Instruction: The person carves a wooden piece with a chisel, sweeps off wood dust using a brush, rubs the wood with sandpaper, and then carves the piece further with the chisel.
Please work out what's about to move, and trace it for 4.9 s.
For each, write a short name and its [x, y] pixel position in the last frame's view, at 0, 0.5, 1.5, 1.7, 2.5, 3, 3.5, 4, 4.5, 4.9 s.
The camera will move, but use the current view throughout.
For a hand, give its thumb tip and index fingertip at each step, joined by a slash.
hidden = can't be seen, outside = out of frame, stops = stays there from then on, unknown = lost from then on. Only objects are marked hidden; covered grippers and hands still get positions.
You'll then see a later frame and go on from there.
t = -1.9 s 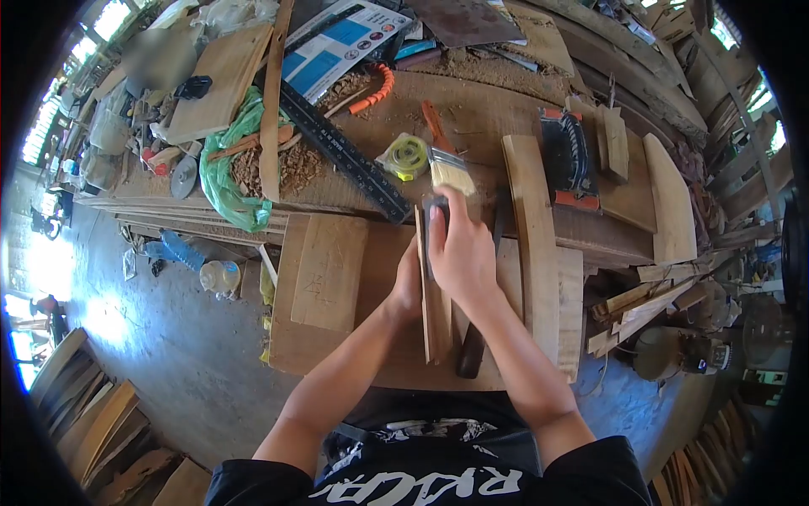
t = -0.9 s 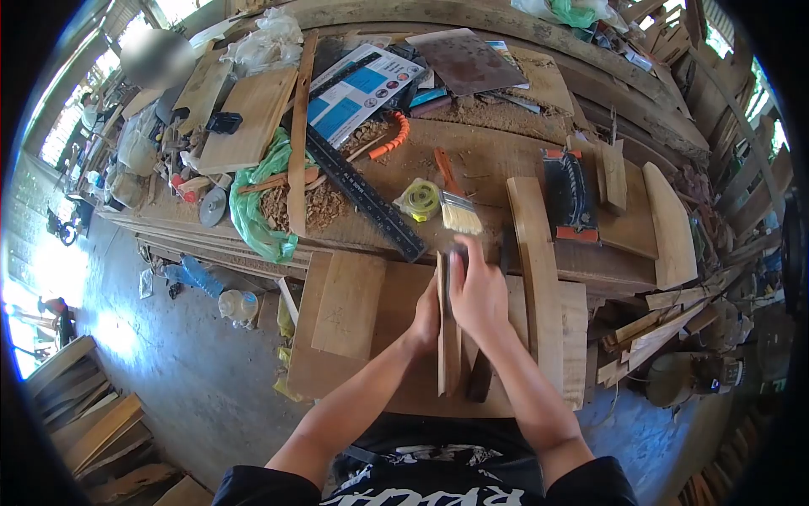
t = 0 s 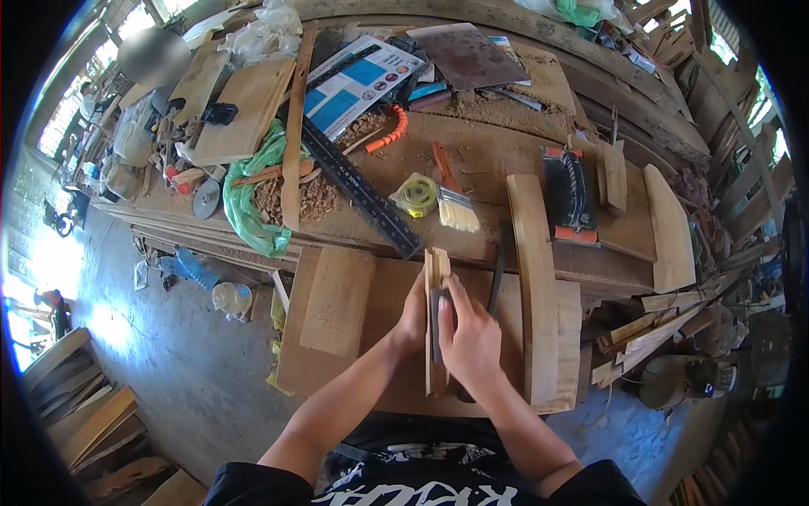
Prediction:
short grooved wooden piece: [432, 323] [436, 329] [440, 325] [435, 319] [440, 322] [438, 324] [436, 326] [444, 334] [409, 334] [464, 347]
dark rolled sandpaper: [439, 323] [442, 293] [448, 272] [446, 346] [452, 348] [452, 350] [453, 310] [470, 314] [492, 304] [472, 304]
left hand: [429, 268]/[451, 281] [430, 260]/[459, 263] [431, 260]/[459, 256] [430, 262]/[453, 276] [429, 267]/[453, 282] [433, 268]/[453, 284] [424, 270]/[450, 274] [424, 269]/[457, 276] [443, 357]/[393, 319] [504, 396]/[489, 393]
right hand: [446, 305]/[451, 279] [450, 271]/[459, 246] [453, 258]/[462, 244] [445, 327]/[455, 311] [453, 335]/[462, 321] [452, 340]/[462, 326] [449, 298]/[458, 280] [480, 293]/[488, 275] [520, 314]/[510, 302] [505, 311]/[450, 312]

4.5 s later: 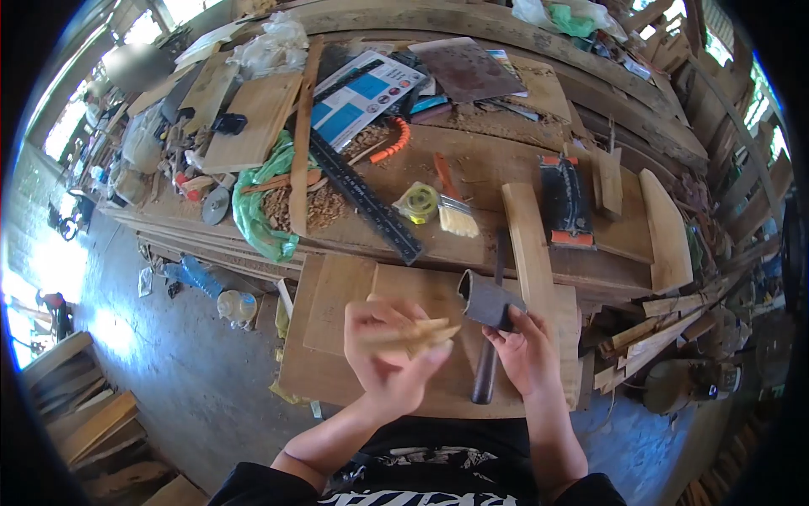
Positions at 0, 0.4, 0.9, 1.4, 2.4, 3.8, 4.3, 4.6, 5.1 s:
short grooved wooden piece: [411, 323] [464, 343] [476, 346] [474, 324] [458, 337] [460, 337] [461, 334] [464, 338] [464, 341]
dark rolled sandpaper: [490, 302] [471, 302] [463, 332] [465, 337] [443, 301] [446, 328] [452, 341] [453, 314] [454, 314]
left hand: [442, 345]/[396, 309] [503, 391]/[488, 385] [455, 359]/[443, 333] [437, 327]/[464, 338] [452, 309]/[448, 307] [451, 333]/[441, 334] [459, 344]/[448, 345] [459, 319]/[446, 325] [463, 317]/[445, 326]
right hand: [517, 311]/[508, 301] [502, 308]/[450, 311] [473, 328]/[473, 324] [466, 327]/[472, 314] [468, 310]/[479, 279] [476, 305]/[468, 283] [479, 300]/[462, 284] [489, 302]/[469, 282] [487, 305]/[469, 283]

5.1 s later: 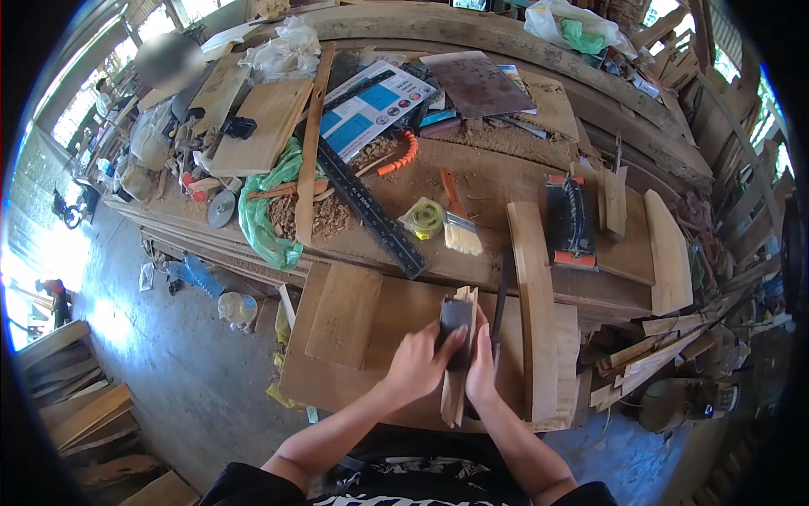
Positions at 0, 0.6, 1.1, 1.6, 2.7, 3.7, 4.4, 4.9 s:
short grooved wooden piece: [463, 358] [463, 354] [468, 352] [462, 354] [459, 329] stops
dark rolled sandpaper: [454, 330] [459, 352] [454, 363] [462, 303] [437, 297] stops
left hand: [463, 334]/[445, 342] [464, 358]/[444, 363] [462, 370]/[443, 372] [466, 300]/[446, 309] [425, 397]/[358, 221] [310, 46]/outside [293, 34]/outside [324, 42]/outside
right hand: [487, 323]/[471, 301] [493, 323]/[472, 302] [497, 322]/[477, 299] [499, 323]/[478, 299] [631, 339]/[701, 231] unknown

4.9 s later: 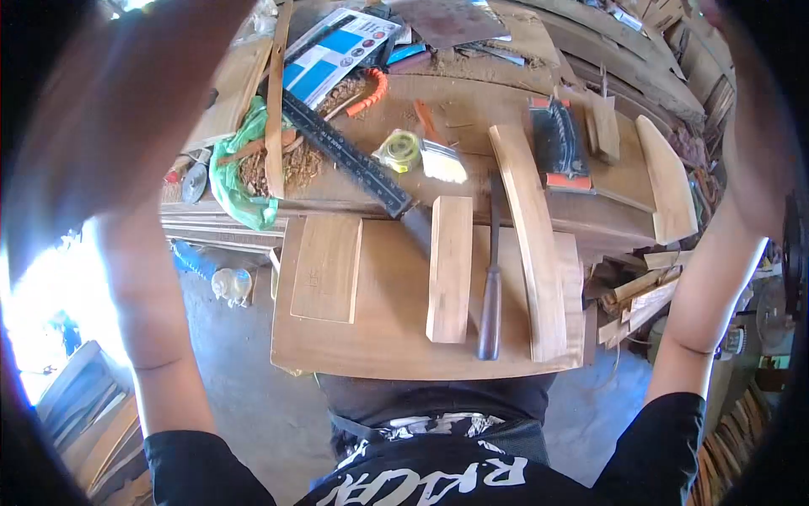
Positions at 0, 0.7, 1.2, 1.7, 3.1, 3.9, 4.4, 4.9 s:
short grooved wooden piece: [450, 268] [450, 268] [458, 254] [486, 269] [454, 301] [432, 283] [441, 255] [460, 232]
wooden-handled chisel: [493, 268] [493, 268] [493, 262] [497, 276] [495, 261] [494, 266] [495, 272] [553, 263]
left hand: outside [449, 272]/[433, 255] [470, 272]/[447, 243] [502, 277]/[483, 235] [459, 316]/[435, 261] [425, 329]/[431, 277] [450, 261]/[449, 214] [470, 236]/[480, 175]

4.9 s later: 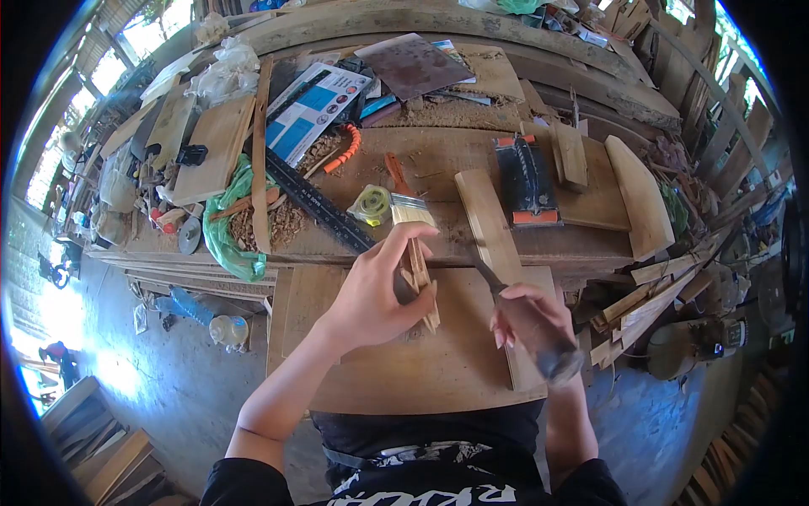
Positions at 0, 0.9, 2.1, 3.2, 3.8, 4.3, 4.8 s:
short grooved wooden piece: [421, 281] [416, 270] [416, 268] [401, 261] [399, 262] [398, 263] [398, 269]
wooden-handled chisel: [508, 301] [530, 234] [523, 211] [557, 222] [556, 248] stops
left hand: [427, 285]/[430, 230] [414, 261]/[395, 196] [415, 247]/[402, 195] [360, 196]/[417, 211] [361, 200]/[413, 214] [354, 201]/[410, 216] [343, 204]/[397, 215]
right hand: [537, 330]/[503, 295] [527, 240]/[537, 227] [516, 205]/[519, 207] [560, 193]/[571, 213] [571, 223]/[576, 242] [575, 223]/[578, 239] [570, 222]/[572, 225]

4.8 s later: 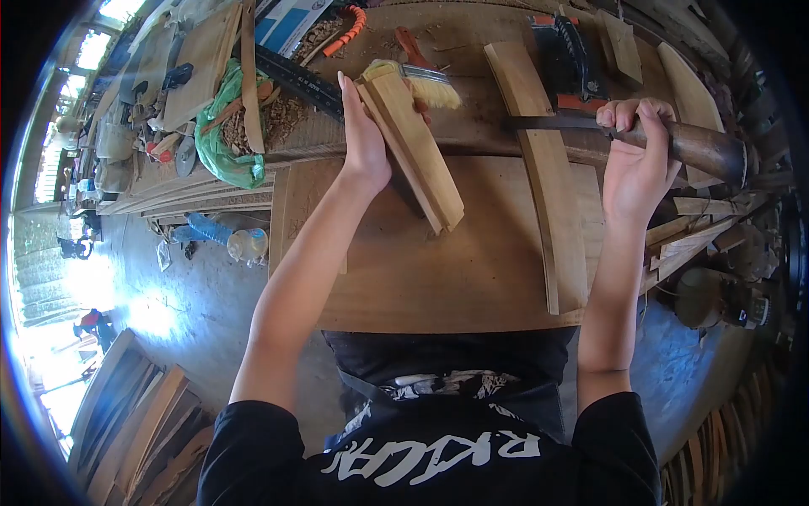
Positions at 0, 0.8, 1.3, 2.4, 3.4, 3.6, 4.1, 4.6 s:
short grooved wooden piece: [412, 152] [396, 200] [377, 196] [456, 168] [458, 176] [457, 176] [459, 175] [470, 97]
wooden-handled chisel: [619, 129] [632, 171] [610, 212] [628, 73] [666, 17] [675, 22] [670, 8] hidden
left hand: [337, 78]/[408, 86] [307, 181]/[380, 152] [301, 141]/[350, 149] [433, 62]/[479, 86] [458, 68]/[498, 90] [453, 64]/[492, 86] [473, 64]/[497, 93] outside/[506, 10]
right hand: [642, 106]/[643, 111] [673, 159]/[665, 158] [697, 193]/[676, 187] unknown

